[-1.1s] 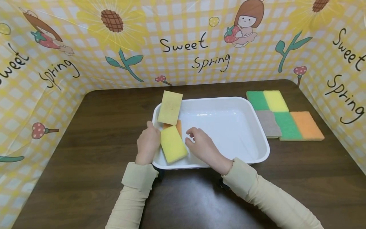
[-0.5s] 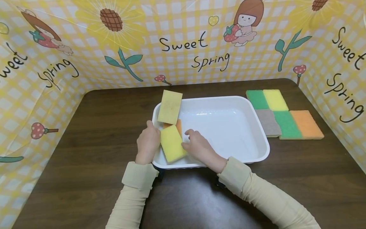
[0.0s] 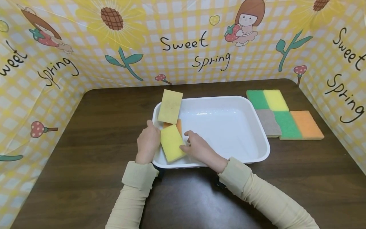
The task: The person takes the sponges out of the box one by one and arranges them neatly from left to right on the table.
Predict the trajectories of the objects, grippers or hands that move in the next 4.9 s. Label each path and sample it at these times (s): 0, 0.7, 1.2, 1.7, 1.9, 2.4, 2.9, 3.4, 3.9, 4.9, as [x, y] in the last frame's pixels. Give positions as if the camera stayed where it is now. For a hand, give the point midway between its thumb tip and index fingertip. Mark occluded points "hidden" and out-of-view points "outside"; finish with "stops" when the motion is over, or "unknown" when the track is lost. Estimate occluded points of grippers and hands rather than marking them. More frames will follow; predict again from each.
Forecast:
bright yellow sponge: [173, 144] [173, 143] [172, 143] [174, 144] [174, 144] [180, 141] [191, 132] [201, 125] [210, 121] [233, 118]
right hand: [177, 140] [175, 142] [175, 143] [175, 142] [176, 141] [183, 139] [194, 132] [203, 128] [211, 126] [233, 121]

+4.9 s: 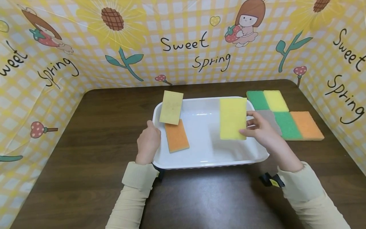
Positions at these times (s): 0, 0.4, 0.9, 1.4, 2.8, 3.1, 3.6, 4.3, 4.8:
bright yellow sponge: [233, 118] [245, 118] [263, 121] [278, 127] [281, 153] [280, 156] stops
right hand: [233, 121] [246, 120] [264, 123] [279, 130] [284, 155] [282, 158] stops

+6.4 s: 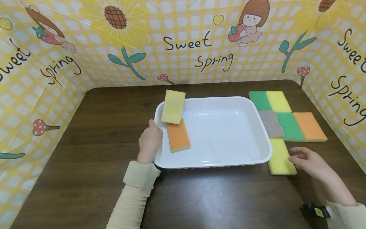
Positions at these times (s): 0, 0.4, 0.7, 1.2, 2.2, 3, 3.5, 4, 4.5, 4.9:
right hand: [283, 151] [285, 139] [277, 132] [256, 118] [216, 104] [197, 104] [189, 106] [184, 107] [180, 111] [177, 110]

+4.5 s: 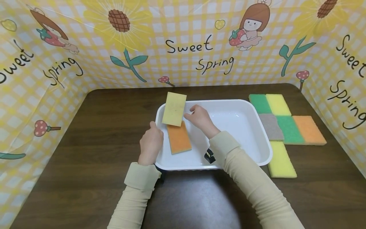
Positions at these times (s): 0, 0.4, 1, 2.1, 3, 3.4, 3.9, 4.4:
pale yellow sponge: [174, 109] [174, 109] [174, 109] [174, 109] [173, 110] [173, 109] [176, 106] [179, 102]
right hand: [181, 113] [178, 112] [176, 111] [176, 111] [175, 111] [175, 110] [177, 107] [179, 104]

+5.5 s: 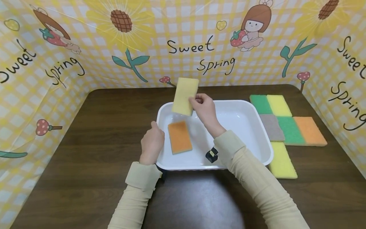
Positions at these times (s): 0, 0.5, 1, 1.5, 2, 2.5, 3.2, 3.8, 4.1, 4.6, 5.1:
pale yellow sponge: [185, 97] [188, 91] [194, 88] [205, 83] [212, 82] [222, 81] [241, 83] [257, 87] [262, 91] [272, 99] [282, 108]
right hand: [186, 98] [189, 94] [195, 90] [205, 87] [213, 86] [222, 85] [241, 86] [256, 90] [261, 94] [272, 101] [282, 109]

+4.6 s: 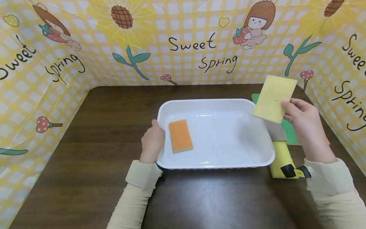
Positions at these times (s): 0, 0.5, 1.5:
pale yellow sponge: [274, 99] [285, 108] [301, 128]
right hand: [275, 101] [284, 108] [306, 127]

